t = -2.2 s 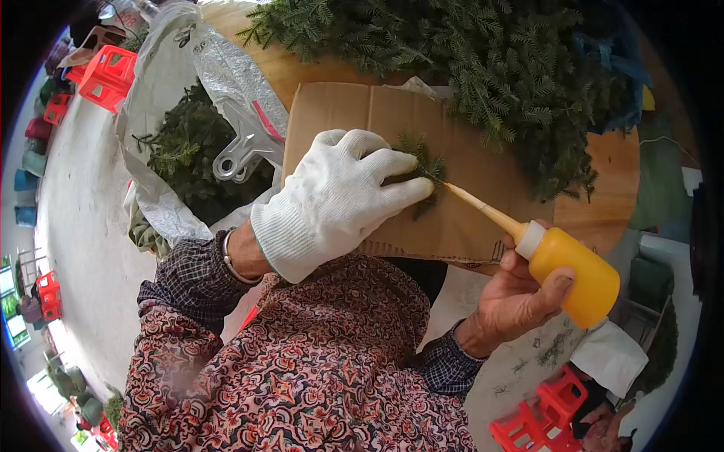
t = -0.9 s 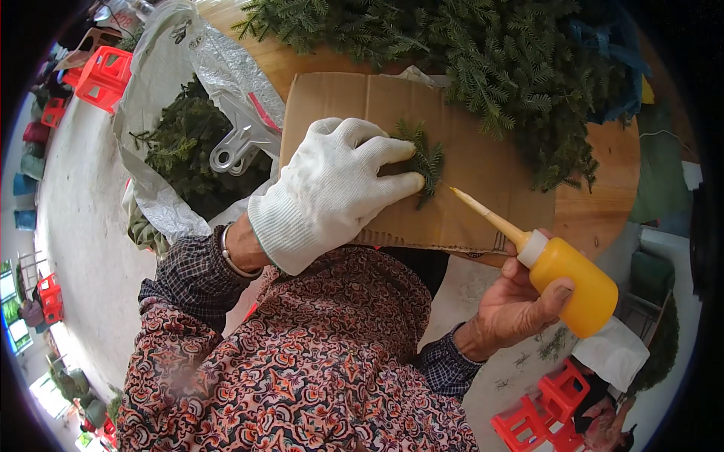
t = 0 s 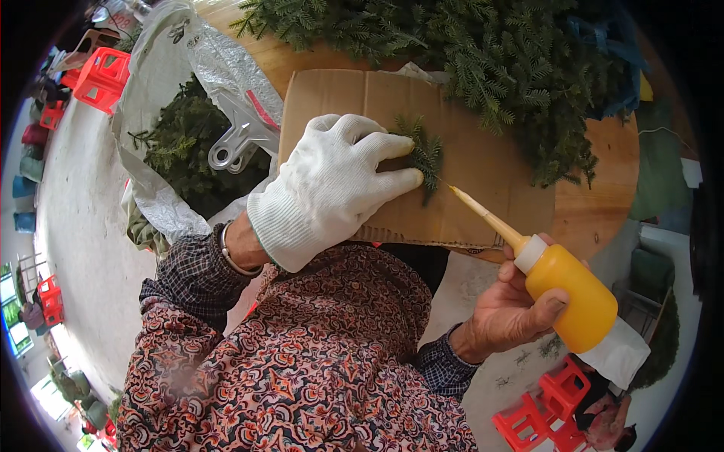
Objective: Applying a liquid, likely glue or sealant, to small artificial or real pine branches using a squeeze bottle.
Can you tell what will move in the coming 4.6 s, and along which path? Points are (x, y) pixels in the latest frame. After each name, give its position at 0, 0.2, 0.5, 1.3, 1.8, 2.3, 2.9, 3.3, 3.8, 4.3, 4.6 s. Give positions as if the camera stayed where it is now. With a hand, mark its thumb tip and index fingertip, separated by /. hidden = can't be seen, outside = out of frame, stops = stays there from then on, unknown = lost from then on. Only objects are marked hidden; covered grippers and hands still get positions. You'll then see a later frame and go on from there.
yellow squeeze bottle with long nozzle: (559, 284) (569, 256) (583, 243) (576, 244) (567, 270) (557, 280) (558, 290) (559, 295) (557, 307) (556, 321) (555, 327)
small green pine sprig: (425, 155) (428, 121) (490, 139) (491, 142) (495, 175) (492, 180) (496, 191) (500, 200) (503, 210) (508, 222) (511, 229)
left hand: (386, 187)/(408, 173) (389, 154)/(411, 140) (464, 160)/(479, 151) (468, 162)/(478, 155) (468, 197)/(486, 186) (465, 200)/(488, 189) (469, 210)/(485, 202) (471, 223)/(490, 208) (476, 228)/(491, 218) (482, 237)/(495, 230) (487, 244)/(499, 237)
right hand: (570, 294)/(585, 259) (583, 264)/(592, 236) (596, 249)/(597, 229) (586, 254)/(592, 228) (571, 279)/(582, 254) (561, 299)/(578, 267) (556, 300)/(577, 277) (557, 307)/(578, 283) (555, 317)/(576, 293) (555, 334)/(576, 307) (554, 340)/(576, 313)

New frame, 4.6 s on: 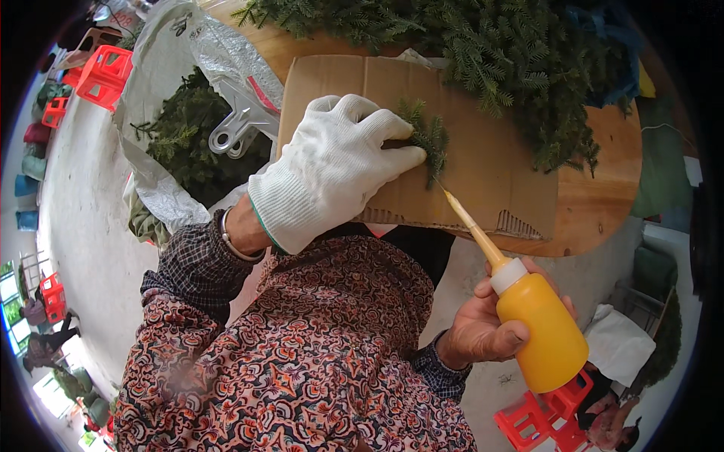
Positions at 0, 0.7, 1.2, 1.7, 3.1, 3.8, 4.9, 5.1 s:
yellow squeeze bottle with long nozzle: (535, 315) (573, 354) (600, 342) (605, 337) (610, 308) (606, 303) (598, 290) (599, 292)
small green pine sprig: (429, 140) (482, 198) (513, 229) (217, 166) hidden hidden hidden hidden
small green pine sprig: hidden hidden hidden hidden (518, 214) (518, 213) (506, 201) (504, 199)
left hand: (388, 166)/(410, 155) (439, 211)/(460, 203) (481, 224)/(492, 213) (210, 198)/(204, 175) (488, 259)/(485, 239) (483, 237)/(504, 220) (476, 232)/(495, 210) (469, 232)/(487, 208)
right hand: (529, 340)/(575, 290) (573, 374)/(592, 330) (607, 358)/(611, 318) (611, 350)/(612, 312) (615, 318)/(615, 288) (613, 315)/(611, 279) (606, 304)/(622, 264) (604, 305)/(622, 266)

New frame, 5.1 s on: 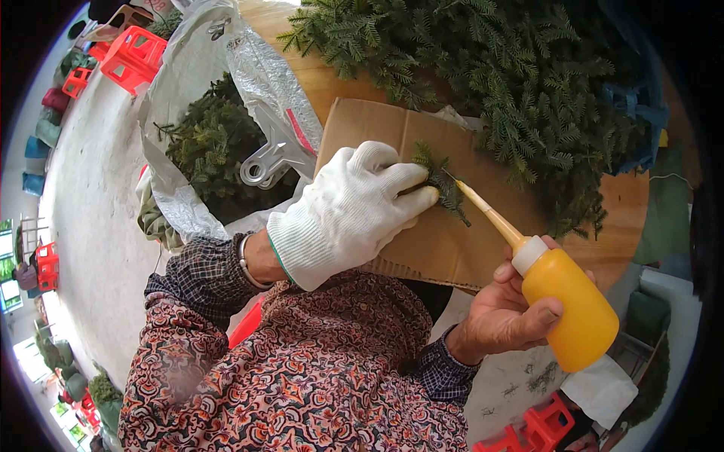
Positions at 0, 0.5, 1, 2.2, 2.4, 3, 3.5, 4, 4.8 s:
yellow squeeze bottle with long nozzle: (559, 294) (555, 285) (549, 282) (543, 293) (544, 301) (543, 316) (554, 318) (552, 319) (549, 332)
small green pine sprig: (441, 183) (438, 183) (434, 181) (430, 181) (431, 182) (433, 185) (438, 187) (437, 188) (444, 198)
right hand: (563, 306)/(591, 266) (555, 290)/(585, 259) (545, 283)/(579, 253) (536, 296)/(580, 264) (536, 303)/(580, 273) (538, 321)/(580, 286) (555, 325)/(588, 287) (549, 323)/(588, 291) (549, 338)/(583, 304)

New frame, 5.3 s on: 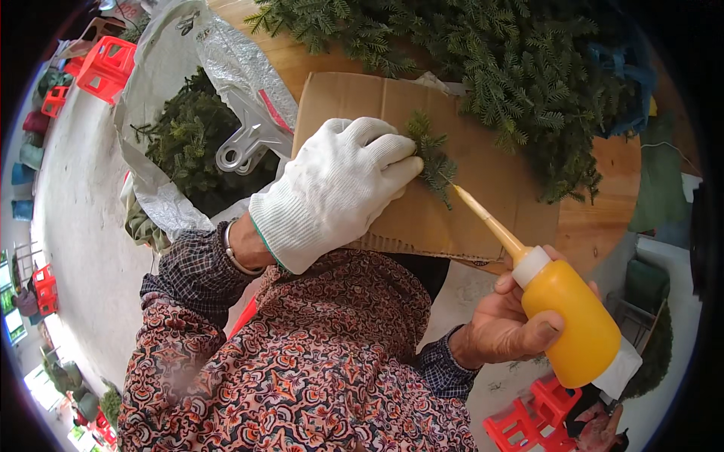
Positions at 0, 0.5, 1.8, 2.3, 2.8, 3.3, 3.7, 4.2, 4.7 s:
yellow squeeze bottle with long nozzle: (561, 307) (554, 305) (565, 313) (574, 326) (594, 314) (595, 300) (597, 302) (596, 293) (596, 292)
small green pine sprig: (431, 157) (431, 157) (442, 166) (449, 173) (428, 132) hidden hidden hidden hidden
left hand: (392, 184)/(415, 164) (391, 185)/(414, 166) (403, 190)/(424, 174) (412, 194)/(432, 176) (395, 143)/(394, 135) (202, 100)/(209, 80) (520, 142)/(527, 135) (511, 139)/(514, 133) (506, 141)/(474, 109)
right hand: (558, 316)/(590, 273) (553, 314)/(588, 271) (571, 322)/(586, 284) (583, 336)/(587, 301) (604, 328)/(600, 289) (606, 313)/(599, 280) (609, 319)/(601, 277) (607, 311)/(596, 269) (607, 310)/(595, 267)

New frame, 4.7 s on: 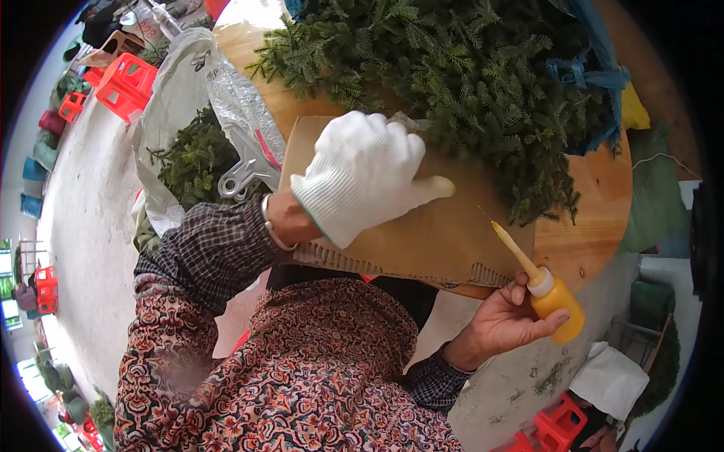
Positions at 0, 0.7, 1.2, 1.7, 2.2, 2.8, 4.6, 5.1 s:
yellow squeeze bottle with long nozzle: (553, 302) (553, 300) (542, 295) (526, 314) (514, 310) (501, 293) (503, 300) (509, 317)
small green pine sprig: hidden hidden (367, 206) (370, 201) (378, 205) (383, 209) hidden (385, 215)
left hand: (429, 168)/(397, 145) (419, 154)/(382, 141) (333, 189)/(333, 171) (328, 190)/(333, 168) (346, 224)/(361, 208) (345, 228)/(360, 212) unknown
right hand: (567, 318)/(551, 277) (569, 314)/(552, 276) (562, 312)/(544, 271) (539, 355)/(546, 283) (527, 337)/(538, 282) (502, 297)/(529, 265) (503, 304)/(536, 271) (508, 322)/(542, 287)

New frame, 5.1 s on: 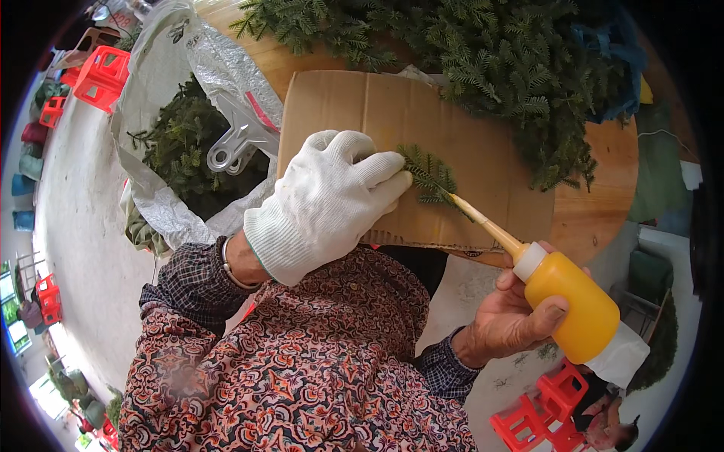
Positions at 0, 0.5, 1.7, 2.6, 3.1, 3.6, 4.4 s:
yellow squeeze bottle with long nozzle: (562, 296) (559, 299) (563, 316) (562, 327) (560, 330) (561, 333) (572, 296)
small green pine sprig: (430, 177) (447, 177) (453, 189) (457, 193) (459, 195) (458, 194) (422, 154)
left hand: (381, 197)/(401, 178) (419, 236)/(444, 212) (423, 235)/(439, 207) unknown
right hand: (570, 303)/(588, 265) (567, 307)/(583, 271) (573, 325)/(585, 292) (571, 336)/(582, 306) (569, 344)/(579, 308) (568, 347)/(579, 313) (584, 308)/(574, 271)

